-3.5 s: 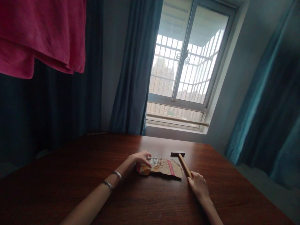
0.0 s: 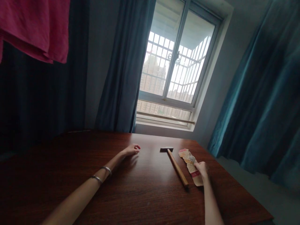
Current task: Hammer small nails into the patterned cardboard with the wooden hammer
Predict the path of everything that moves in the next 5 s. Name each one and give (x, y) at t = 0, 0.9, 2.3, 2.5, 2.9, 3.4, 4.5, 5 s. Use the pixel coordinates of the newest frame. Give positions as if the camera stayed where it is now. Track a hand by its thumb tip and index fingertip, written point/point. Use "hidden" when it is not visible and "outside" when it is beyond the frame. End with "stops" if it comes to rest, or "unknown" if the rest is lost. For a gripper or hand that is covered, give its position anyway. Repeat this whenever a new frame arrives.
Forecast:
wooden-handled hammer: (176, 165) (172, 160) (114, 140) (113, 140) (112, 140) (112, 141) stops
patterned cardboard piece: (192, 166) (196, 168) (191, 166) (191, 166) (191, 165) (191, 165) hidden (108, 170)
left hand: (141, 152)/(140, 150) (157, 155)/(157, 155) (113, 142)/(117, 141) (111, 141)/(115, 142) (111, 142)/(115, 142) (107, 144)/(115, 139) (106, 146)/(114, 144) (100, 156)/(106, 155)
right hand: (196, 163)/(196, 165) (174, 165)/(175, 165) (199, 175)/(199, 170) (199, 177)/(202, 172) (195, 174)/(201, 170) (194, 176)/(200, 171) unknown

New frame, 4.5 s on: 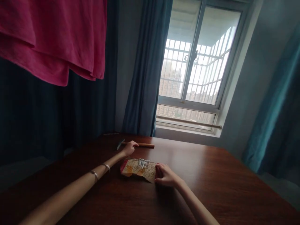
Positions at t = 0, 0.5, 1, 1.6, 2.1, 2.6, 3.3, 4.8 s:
left hand: (133, 148)/(139, 146) (128, 157)/(132, 157) (127, 168)/(129, 168) (128, 169)/(129, 170) (128, 157)/(128, 158) (129, 157)/(128, 160) (131, 159)/(130, 161) (130, 160)/(130, 161)

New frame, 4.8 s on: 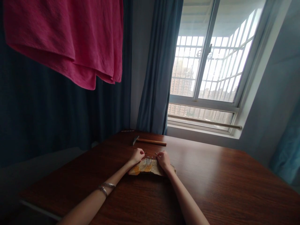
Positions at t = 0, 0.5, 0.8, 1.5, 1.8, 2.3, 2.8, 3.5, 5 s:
small metal nail: hidden hidden hidden hidden (147, 159) (146, 153) (146, 149) stops
left hand: (144, 154)/(145, 155) (146, 159)/(147, 159) (146, 163)/(147, 162) (147, 161)/(146, 164) (148, 160)/(147, 162) (146, 152)/(146, 153) (145, 149)/(145, 150) (147, 164)/(148, 163) (146, 151)/(147, 152)
right hand: (159, 156)/(157, 157) (155, 159)/(153, 158) (153, 163)/(152, 162) (157, 155)/(156, 156) (157, 156)/(156, 157) (159, 156)/(155, 156) (158, 155)/(156, 156) (154, 163)/(152, 162) (151, 164)/(151, 163)

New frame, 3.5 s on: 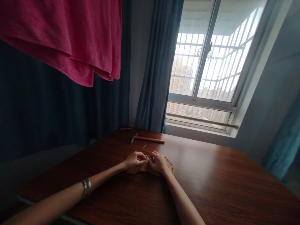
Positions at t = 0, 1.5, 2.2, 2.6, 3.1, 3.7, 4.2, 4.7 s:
patterned cardboard piece: (147, 166) (147, 166) (147, 166) (147, 166) (147, 166) (147, 167) (147, 168) (165, 171)
left hand: (145, 161)/(146, 161) (144, 149)/(145, 149) (142, 160)/(143, 159) (142, 160)/(143, 160) (142, 161)/(143, 159) (148, 160)/(146, 157) (148, 162)/(145, 160) (164, 164)/(163, 161)
right hand: (152, 160)/(150, 159) (149, 161)/(149, 161) (152, 150)/(152, 152) (152, 148)/(151, 150) unknown

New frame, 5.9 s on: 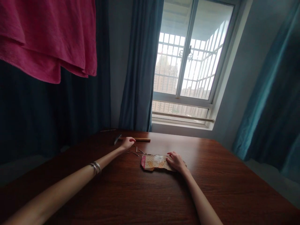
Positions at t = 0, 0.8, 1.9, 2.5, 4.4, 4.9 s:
small metal nail: hidden (130, 147) (136, 145) (155, 152) (156, 155) (156, 158)
left hand: (134, 142)/(136, 142) (131, 147)/(131, 147) (136, 144)/(135, 144) (155, 153)/(156, 153) (156, 156)/(157, 156) (156, 157)/(157, 158)
right hand: (168, 158)/(168, 155) (174, 153)/(173, 151) (176, 155)/(174, 153) (174, 156)/(173, 155) (150, 141)/(150, 138) unknown

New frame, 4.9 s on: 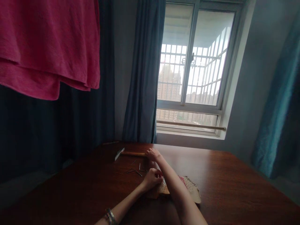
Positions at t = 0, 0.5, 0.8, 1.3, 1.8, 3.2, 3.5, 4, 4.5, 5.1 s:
wooden-handled hammer: (137, 153) (139, 151) (157, 146) (183, 192) (181, 195) stops

